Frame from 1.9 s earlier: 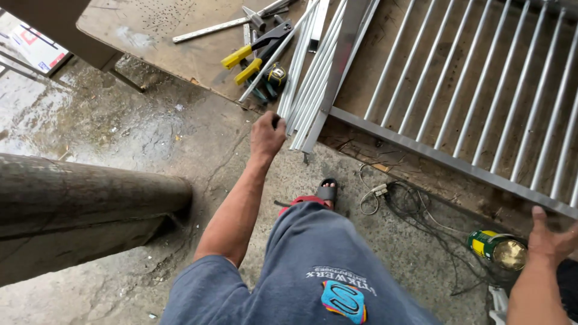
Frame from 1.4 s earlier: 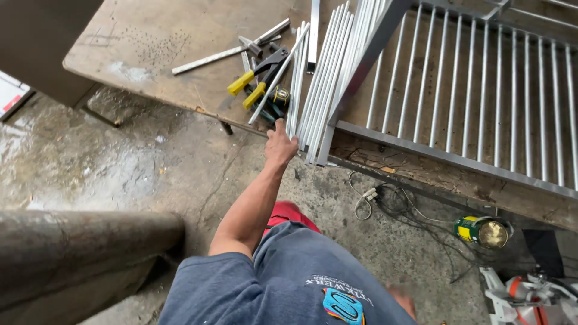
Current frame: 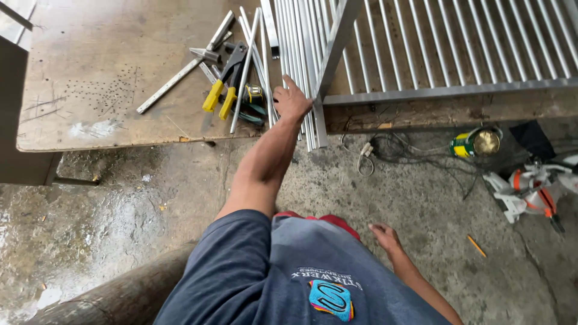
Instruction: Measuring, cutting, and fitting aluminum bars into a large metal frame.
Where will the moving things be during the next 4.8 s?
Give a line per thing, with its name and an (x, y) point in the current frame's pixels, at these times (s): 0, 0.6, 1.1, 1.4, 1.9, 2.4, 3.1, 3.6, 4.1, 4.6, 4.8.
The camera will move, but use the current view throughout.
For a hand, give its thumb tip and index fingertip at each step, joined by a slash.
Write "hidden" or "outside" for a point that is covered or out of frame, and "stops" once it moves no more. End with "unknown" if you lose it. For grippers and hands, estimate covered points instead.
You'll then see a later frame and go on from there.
aluminum rod: hidden hidden hidden (294, 82) (291, 84) (289, 178) (346, 74) (324, 27) (324, 48) (324, 49) (327, 45)
left hand: (315, 98)/(284, 74) (302, 98)/(285, 75) (297, 100)/(292, 93) (296, 103)/(288, 93) (293, 107)/(281, 101) (292, 227)/(289, 223) (338, 141)/(333, 135) (326, 66)/(321, 65) (327, 67)/(319, 65) stops
right hand: (369, 226)/(372, 225) (380, 271)/(376, 259) (388, 231)/(387, 230) (399, 234)/(399, 232) (411, 214)/(412, 210) (388, 125)/(384, 116) (344, 113)/(340, 92) (348, 109)/(345, 91) (347, 112)/(337, 99) stops

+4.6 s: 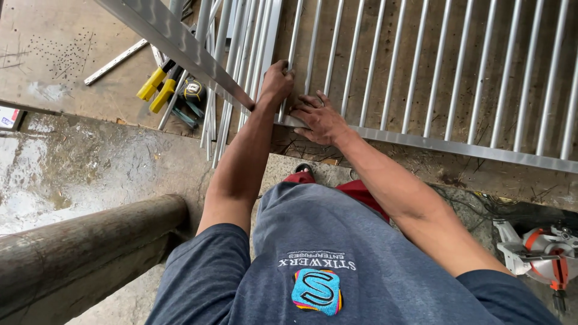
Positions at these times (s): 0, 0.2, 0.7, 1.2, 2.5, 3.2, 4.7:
aluminum rod: (294, 45) (297, 40) (297, 34) (296, 40) (296, 46) (297, 39) (297, 25)
aluminum rod: (312, 45) (312, 45) (312, 45) (312, 45) (312, 45) (312, 45) (314, 25)
right hand: (295, 133)/(291, 113) (294, 134)/(289, 114) (294, 134)/(291, 115) (295, 134)/(289, 114) (295, 135)/(289, 114) (295, 134)/(290, 114) (306, 92)/(309, 77)

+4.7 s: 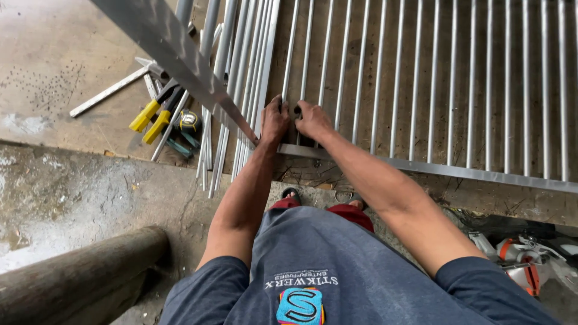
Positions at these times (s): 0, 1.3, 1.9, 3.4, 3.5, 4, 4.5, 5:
aluminum rod: (289, 61) (287, 52) (280, 43) (286, 216) (236, 186) (139, 114) (154, 66) (175, 82)
aluminum rod: (305, 61) (313, 37) (335, 26) (283, 236) (231, 203) (122, 124) (143, 70) (161, 85)
bundle of aluminum rods: (239, 90) (239, 90) (239, 90) (239, 90) (239, 90) (245, 94) (251, 94) (243, 89)
left hand: (285, 102)/(280, 96) (287, 101)/(282, 95) (282, 101)/(280, 100) (228, 282)/(226, 279) (205, 266)/(204, 264) (133, 196)/(133, 193) (147, 145)/(138, 138) (155, 150)/(152, 135)
right hand: (299, 121)/(301, 107) (297, 111)/(298, 104) (310, 74)/(312, 71) (242, 307)/(251, 268) (223, 295)/(241, 257) (201, 157)/(231, 138) (206, 152)/(242, 133) (201, 154)/(237, 133)

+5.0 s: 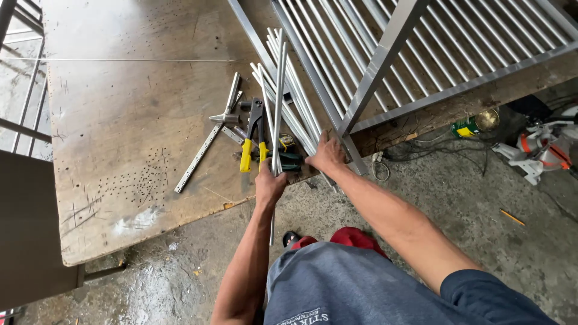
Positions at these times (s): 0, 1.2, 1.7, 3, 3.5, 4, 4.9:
bundle of aluminum rods: (298, 104) (305, 130) (301, 134) (289, 155) (440, 176) outside outside
left hand: (282, 170)/(270, 161) (313, 163)/(317, 163) (328, 156)/(319, 158) (356, 178)/(347, 161) (563, 268)/(552, 242) outside outside
right hand: (306, 162)/(327, 129) (320, 171)/(319, 162) (319, 189)/(323, 169) (343, 213)/(345, 185) (509, 286)/(514, 246) outside outside

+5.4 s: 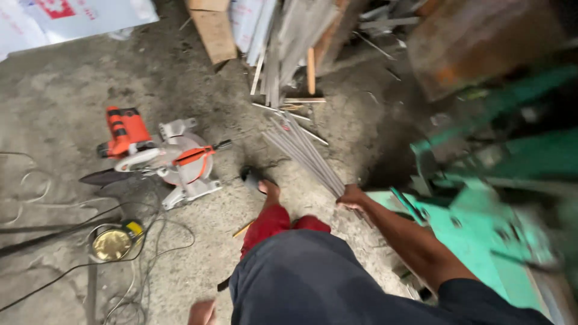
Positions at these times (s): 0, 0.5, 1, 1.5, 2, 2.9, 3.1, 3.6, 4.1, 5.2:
bundle of aluminum rods: (312, 162) (284, 116) (293, 100) (292, 101) (276, 101) (55, 140) outside outside outside outside
short aluminum rod offcut: (312, 135) (312, 135) (294, 138) (291, 128) (283, 133) hidden hidden hidden hidden hidden
short aluminum rod offcut: (281, 112) (281, 112) (281, 112) (269, 115) hidden hidden hidden hidden hidden hidden
left hand: (221, 300)/(220, 300) (268, 164)/(266, 167) (298, 132)/(294, 138) (288, 119)/(285, 126) (275, 124)/(278, 125) (91, 129)/(96, 128) (15, 159)/(25, 151) outside outside outside
right hand: (338, 206)/(342, 199) (316, 145)/(316, 136) (330, 125)/(333, 116) (330, 125)/(331, 118) (319, 124)/(319, 119) (197, 148)/(185, 119) (124, 158)/(105, 136) outside outside outside

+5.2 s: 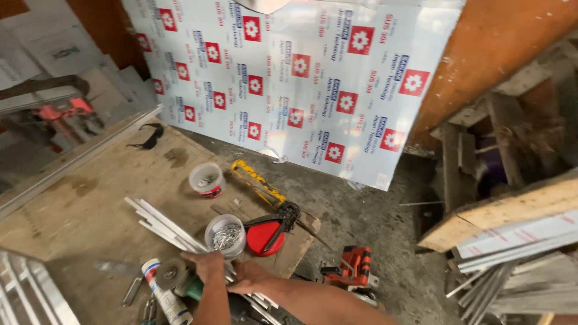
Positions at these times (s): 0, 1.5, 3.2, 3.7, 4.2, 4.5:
left hand: (216, 252)/(182, 256) (337, 225)/(329, 211) outside unknown
right hand: (228, 292)/(237, 263) (387, 283)/(379, 279) (513, 64)/(508, 62) unknown

